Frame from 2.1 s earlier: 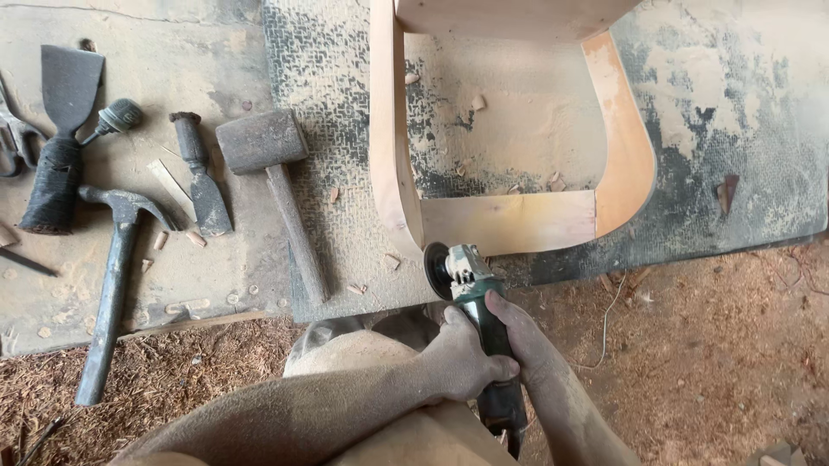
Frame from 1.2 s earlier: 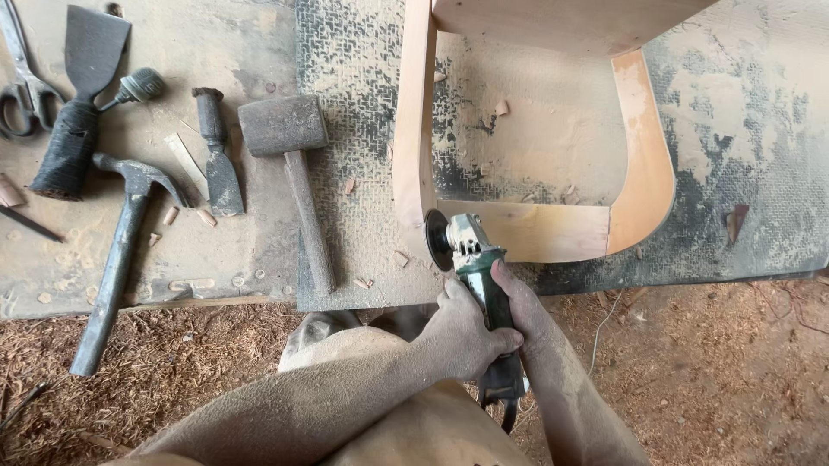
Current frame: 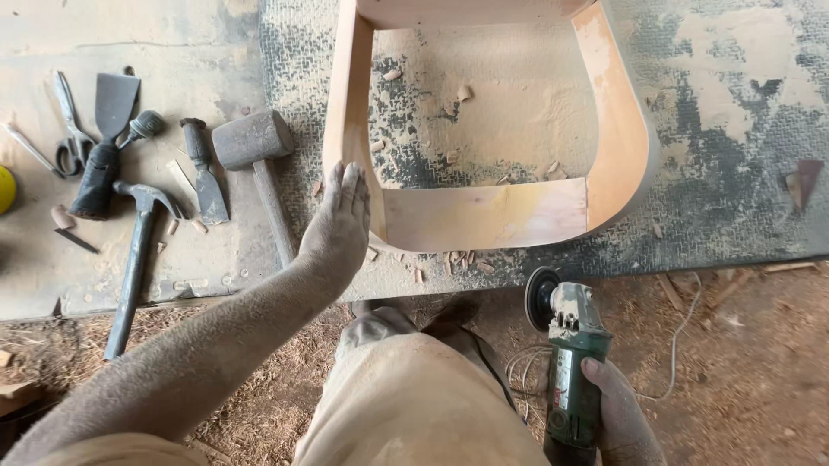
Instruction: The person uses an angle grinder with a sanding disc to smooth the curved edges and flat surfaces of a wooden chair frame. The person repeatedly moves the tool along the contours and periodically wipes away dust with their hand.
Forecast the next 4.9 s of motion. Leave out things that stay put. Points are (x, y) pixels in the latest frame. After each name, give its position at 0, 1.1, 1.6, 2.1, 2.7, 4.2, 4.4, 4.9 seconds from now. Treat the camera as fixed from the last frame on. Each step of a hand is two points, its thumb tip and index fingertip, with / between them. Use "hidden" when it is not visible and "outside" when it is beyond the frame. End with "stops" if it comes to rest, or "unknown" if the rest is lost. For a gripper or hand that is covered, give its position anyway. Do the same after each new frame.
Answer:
green angle grinder with sanding disc: (578, 352) (568, 373) (552, 276) (561, 209) (563, 252) (560, 238) (557, 248) (533, 289)
left hand: (343, 242)/(365, 189) (388, 331)/(376, 316) (516, 336)/(535, 261) (559, 273)/(553, 214) (560, 313)/(562, 269) (554, 300)/(543, 254) (547, 313)/(555, 286) (514, 355)/(547, 321)
right hand: (586, 361)/(561, 352) (569, 385)/(544, 370) (531, 277)/(550, 279) (538, 203)/(568, 205) (540, 246)/(556, 244) (537, 229)/(569, 237) (536, 240)/(566, 246) (511, 287)/(537, 289)

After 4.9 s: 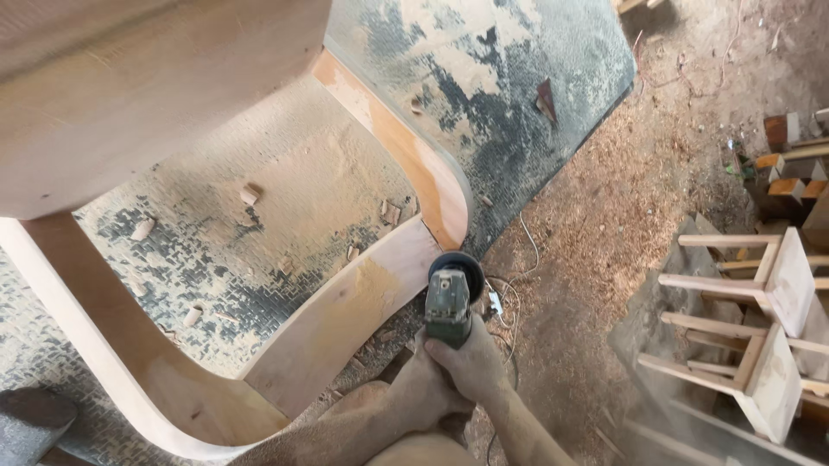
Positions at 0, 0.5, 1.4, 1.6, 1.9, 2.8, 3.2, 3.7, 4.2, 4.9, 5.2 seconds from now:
green angle grinder with sanding disc: (447, 331) (394, 230) (429, 311) (421, 327) (397, 248) (426, 286) (440, 320) (398, 242) (420, 268) (458, 357) (518, 338)
left hand: (473, 405)/(480, 361) (425, 302)/(443, 282) (461, 380)/(433, 329) (451, 391)/(433, 341) (433, 315)/(417, 278) (462, 362)/(453, 315) (468, 398)/(450, 333) (437, 314)/(424, 274) (461, 335)/(442, 283) (421, 417)/(422, 370) (399, 288)/(370, 243)
right hand: (430, 344)/(448, 322) (373, 245)/(405, 226) (413, 329)/(433, 305) (402, 337)/(421, 311) (380, 264)/(405, 246) (411, 303)/(437, 281) (425, 338)/(444, 317) (381, 262)/(406, 242) (402, 285)/(429, 261) (444, 370)/(451, 343) (511, 338)/(506, 330)

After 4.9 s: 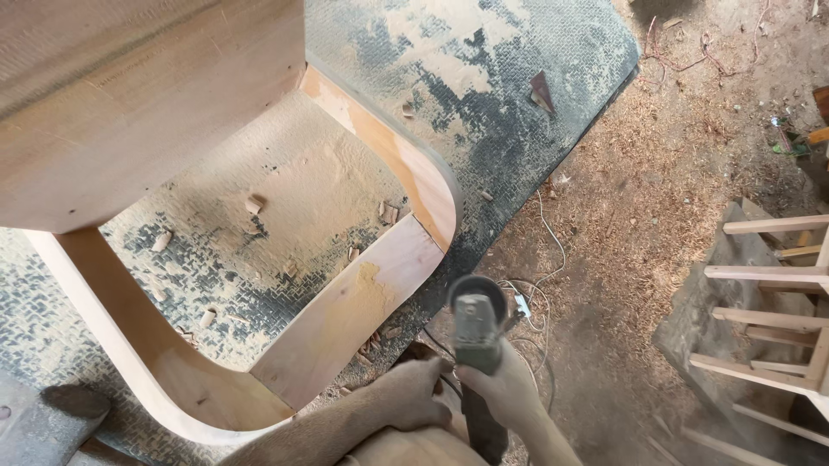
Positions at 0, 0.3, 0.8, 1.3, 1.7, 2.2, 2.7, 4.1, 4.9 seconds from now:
green angle grinder with sanding disc: (478, 359) (545, 340) (589, 286) (580, 237) (579, 232) (561, 218) (545, 218) (482, 346) (426, 255)
left hand: (441, 417)/(444, 371) (418, 290)/(390, 247) (456, 200)/(391, 171) (436, 303)/(393, 272) (419, 332)/(373, 311) (484, 253)/(413, 232) (437, 295)/(397, 254) (415, 424)/(391, 380) (488, 310)/(456, 257)
right hand: (463, 371)/(472, 344) (537, 339)/(533, 332) (585, 278)/(575, 271) (579, 229)/(565, 224) (578, 225)/(562, 217) (534, 226)/(520, 220) (521, 223)/(509, 219) (471, 364)/(466, 334) (413, 276)/(437, 244)

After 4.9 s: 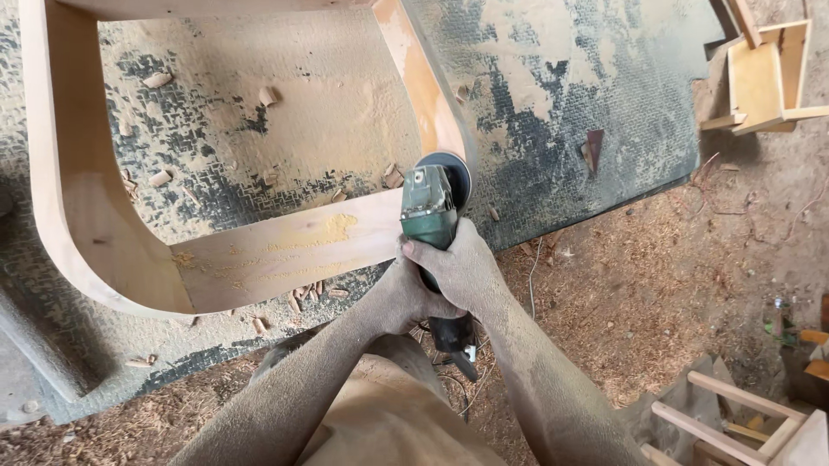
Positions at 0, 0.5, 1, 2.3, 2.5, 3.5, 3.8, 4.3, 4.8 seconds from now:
green angle grinder with sanding disc: (430, 236) (409, 282) (386, 314) (403, 269) (370, 292) (555, 233) (582, 217) (378, 284) (497, 243)
left hand: (468, 310)/(456, 251) (446, 353)/(431, 288) (429, 378)/(365, 304) (445, 326)/(377, 292) (419, 336)/(352, 313) (616, 305)/(587, 234) (617, 309)/(611, 241) (427, 325)/(354, 303) (551, 299)/(517, 246)
right hand: (410, 248)/(441, 234) (392, 301)/(421, 279) (374, 336)/(374, 309) (415, 287)/(395, 263) (376, 307)/(364, 288) (537, 247)/(552, 239) (571, 226)/(572, 214) (382, 299)/(372, 278) (480, 258)/(483, 245)

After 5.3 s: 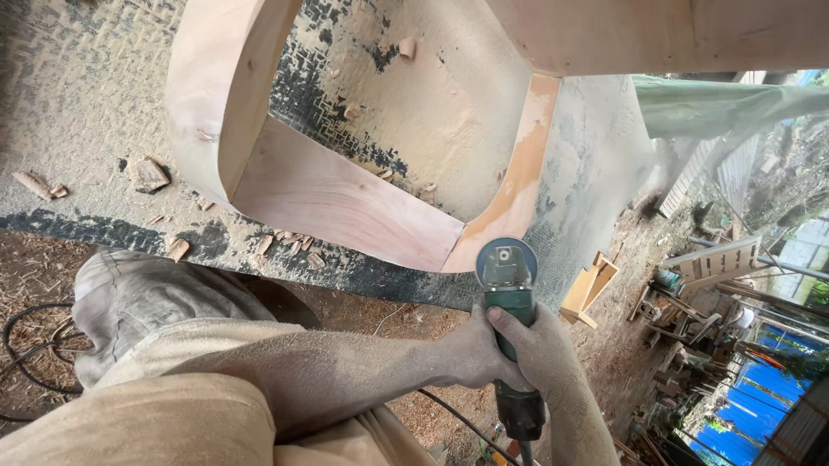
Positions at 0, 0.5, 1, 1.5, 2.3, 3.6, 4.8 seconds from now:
green angle grinder with sanding disc: (510, 315) (385, 271) (372, 264) (486, 304) (448, 281) (558, 305) (528, 350)
left hand: (528, 386)/(530, 327) (397, 342)/(347, 275) (393, 335)/(347, 277) (501, 375)/(497, 323) (445, 346)/(424, 280) (561, 375)/(571, 324) (481, 262)/(481, 188)
right hand: (494, 311)/(498, 312) (381, 284)/(375, 257) (359, 270)/(356, 254) (470, 302)/(469, 298) (440, 284)/(431, 270) (543, 296)/(541, 295) (534, 346)/(518, 337)

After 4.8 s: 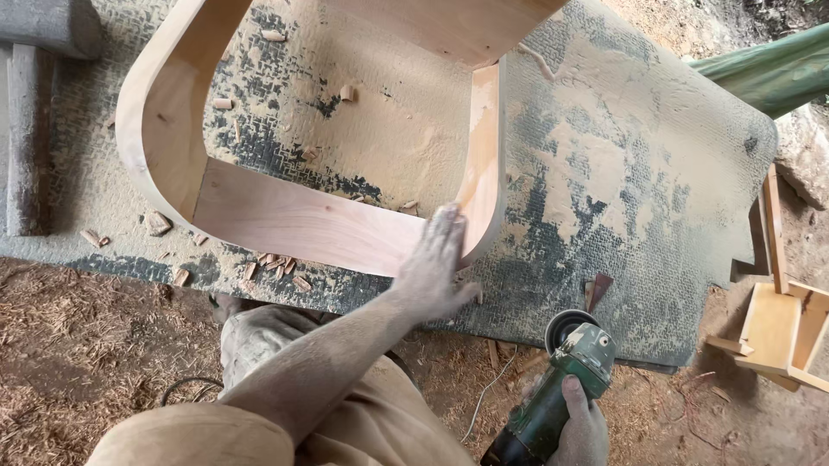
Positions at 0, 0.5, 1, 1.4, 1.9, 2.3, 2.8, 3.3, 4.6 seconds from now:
green angle grinder with sanding disc: (567, 386) (550, 385) (427, 354) (247, 262) (394, 288) (507, 287) (405, 284) (365, 286) (387, 278)
left hand: (480, 285)/(461, 212) (370, 271)/(381, 198) (191, 251)/(186, 195) (243, 341)/(219, 251) (397, 360)/(387, 297) (517, 364)/(508, 297) (401, 364)/(368, 292) (376, 352)/(351, 296) (379, 353)/(345, 284)
right hand: (567, 378)/(561, 372) (558, 379)/(542, 364) (418, 358)/(429, 327) (244, 272)/(247, 254) (379, 286)/(387, 287) (488, 275)/(500, 289) (405, 288)/(406, 275) (354, 290)/(359, 280) (382, 287)/(381, 271)

